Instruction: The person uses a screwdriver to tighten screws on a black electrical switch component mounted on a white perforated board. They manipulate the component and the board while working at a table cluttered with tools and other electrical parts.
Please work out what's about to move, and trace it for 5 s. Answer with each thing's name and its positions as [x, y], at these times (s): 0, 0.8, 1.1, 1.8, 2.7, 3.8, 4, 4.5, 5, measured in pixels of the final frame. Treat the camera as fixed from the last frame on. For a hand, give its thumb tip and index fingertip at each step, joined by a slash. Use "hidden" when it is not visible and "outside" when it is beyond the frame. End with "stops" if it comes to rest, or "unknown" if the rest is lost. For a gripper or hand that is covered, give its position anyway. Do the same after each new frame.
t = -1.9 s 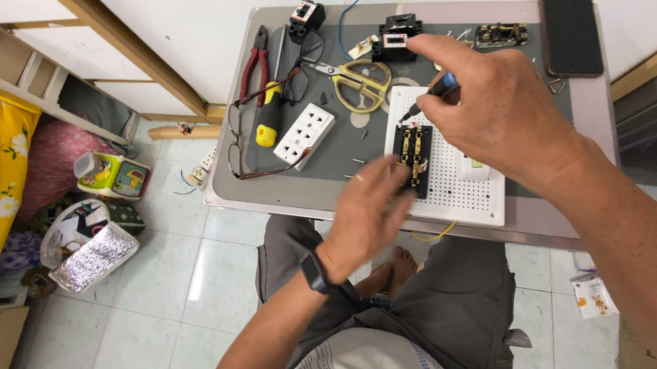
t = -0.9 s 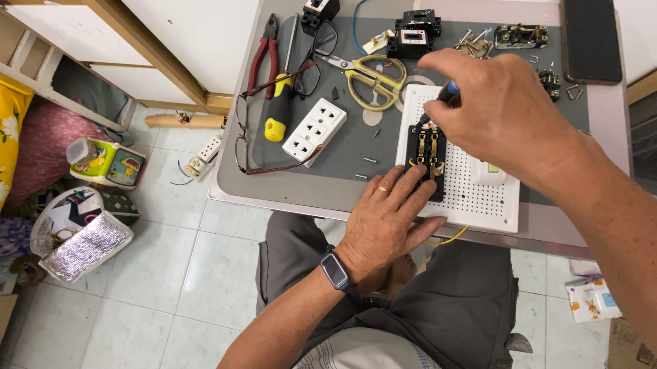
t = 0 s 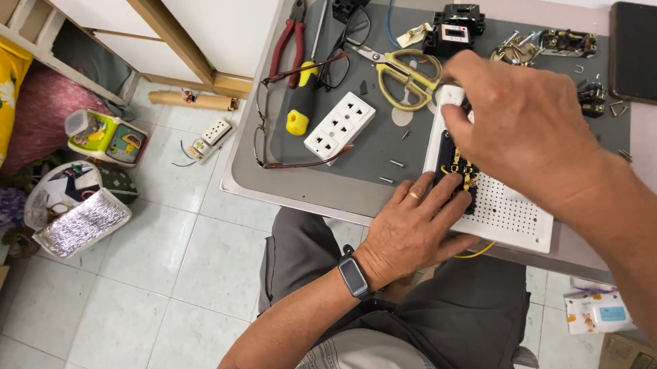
black screwdriver with blue cap: [484, 107] [503, 109] [488, 106] [483, 101] [491, 106] stops
left hand: [479, 236]/[465, 197] [483, 234]/[468, 184] stops
right hand: [453, 101]/[455, 80] [498, 99]/[504, 84] [486, 99]/[488, 77] [482, 94]/[461, 75] [486, 99]/[481, 85] [497, 100]/[483, 76] [484, 93]/[488, 73] [484, 99]/[485, 74] [498, 102]/[484, 72]

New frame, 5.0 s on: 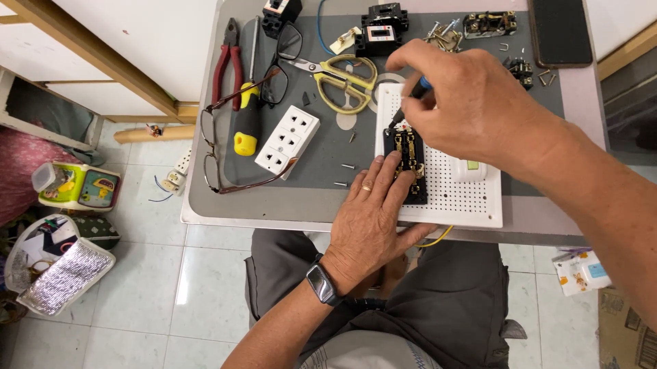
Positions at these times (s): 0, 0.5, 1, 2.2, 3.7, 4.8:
black screwdriver with blue cap: [410, 101] [411, 98] [401, 99] [410, 103] [605, 156] [613, 201]
black switch base with brass contacts: [406, 165] [405, 166] [405, 166] [404, 164] [407, 167] [416, 193]
left hand: [438, 226]/[411, 173] [437, 225]/[413, 174] [435, 226]/[410, 174] [438, 227]/[408, 173] [387, 116]/[372, 132] [424, 237]/[400, 197]
right hand: [415, 96]/[396, 70] [407, 88]/[395, 68] [386, 81]/[381, 61] [408, 88]/[393, 69] [641, 163]/[622, 158] outside

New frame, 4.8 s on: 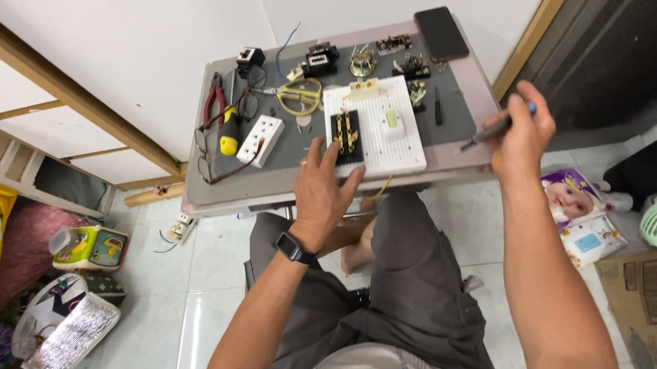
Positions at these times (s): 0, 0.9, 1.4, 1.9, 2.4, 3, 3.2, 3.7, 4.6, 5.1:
black screwdriver with blue cap: [498, 126] [433, 172] [413, 167] [420, 168] [424, 175] [422, 172] [422, 171] [422, 171] hidden hidden
black switch base with brass contacts: [347, 137] [350, 134] [350, 126] [349, 134] [351, 135] [349, 125] [347, 124] [353, 127] [363, 146] [359, 136]
left hand: [360, 169]/[338, 144] [350, 166]/[353, 105] [351, 160]/[350, 90] [342, 165]/[341, 98] [353, 160]/[340, 101] [352, 153]/[339, 104] [345, 156]/[338, 92] [355, 158]/[342, 98] [352, 168]/[349, 136] [357, 170]/[344, 120]
right hand: [515, 96]/[518, 83] [408, 178]/[420, 144] [392, 172]/[401, 140] [400, 172]/[403, 146] [406, 184]/[404, 152] [405, 175]/[403, 146] [406, 173]/[403, 144] [406, 173]/[404, 144] [328, 185]/[315, 186] [323, 181]/[323, 191]

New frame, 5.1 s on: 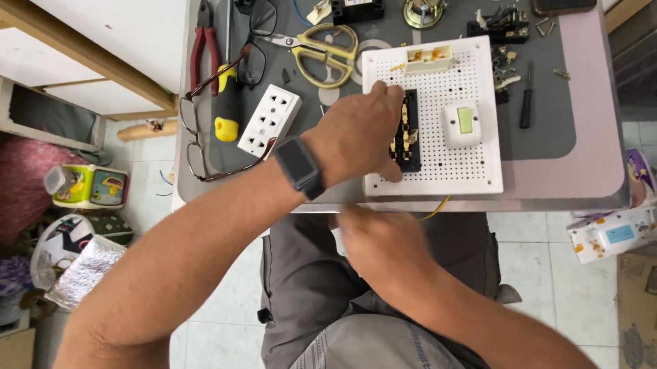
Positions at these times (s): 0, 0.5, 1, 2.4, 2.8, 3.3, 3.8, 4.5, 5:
black screwdriver with blue cap: hidden [483, 197] [473, 188] [459, 131] [448, 138] [458, 138] [475, 154] [453, 171] [487, 196]
small silver screw: hidden [416, 165] [413, 157] [415, 158] [415, 158] [411, 153] [424, 147] [427, 155] [427, 163]
left hand: [395, 182]/[387, 109] [398, 182]/[391, 88] [397, 181]/[391, 98] [399, 182]/[390, 89] stops
right hand: [353, 211]/[352, 225] [425, 163]/[428, 185] [418, 156]/[422, 173] [477, 91]/[480, 98] [457, 109]/[460, 109] [482, 109]/[480, 104] [452, 145]/[447, 125] [437, 157]/[435, 153] [434, 164]/[431, 166]

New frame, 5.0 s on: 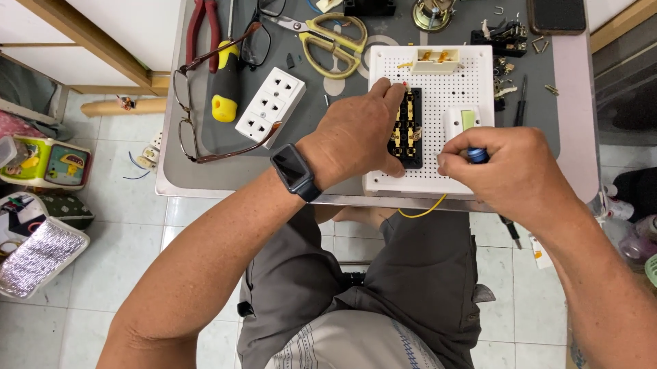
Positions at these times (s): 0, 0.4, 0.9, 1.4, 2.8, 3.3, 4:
black screwdriver with blue cap: [494, 195] [480, 191] [468, 195] [469, 201] [491, 151] [481, 151] [460, 143]
small silver screw: [438, 160] [418, 158] [413, 156] [421, 158] stops
right hand: [445, 161]/[440, 164] [424, 156]/[424, 168] [424, 158]/[423, 153] [431, 158]/[425, 152] [546, 130]/[528, 115] [532, 130]/[513, 116] [465, 128]/[461, 98]

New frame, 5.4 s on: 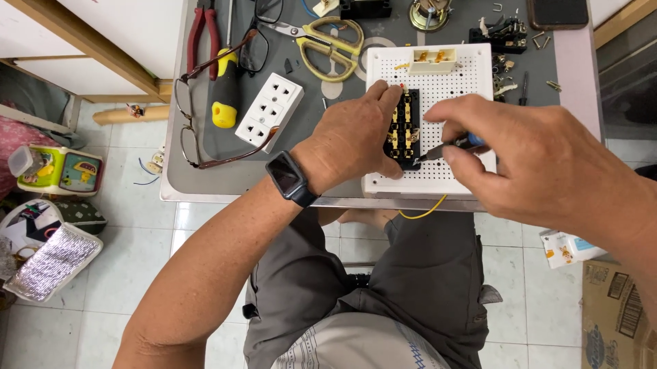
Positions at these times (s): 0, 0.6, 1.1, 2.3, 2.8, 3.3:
right hand: [451, 148]/[440, 118] [442, 142]/[466, 140] [433, 148]/[451, 131] [446, 140]/[456, 131] [445, 150]/[454, 119] [454, 160]/[451, 115]

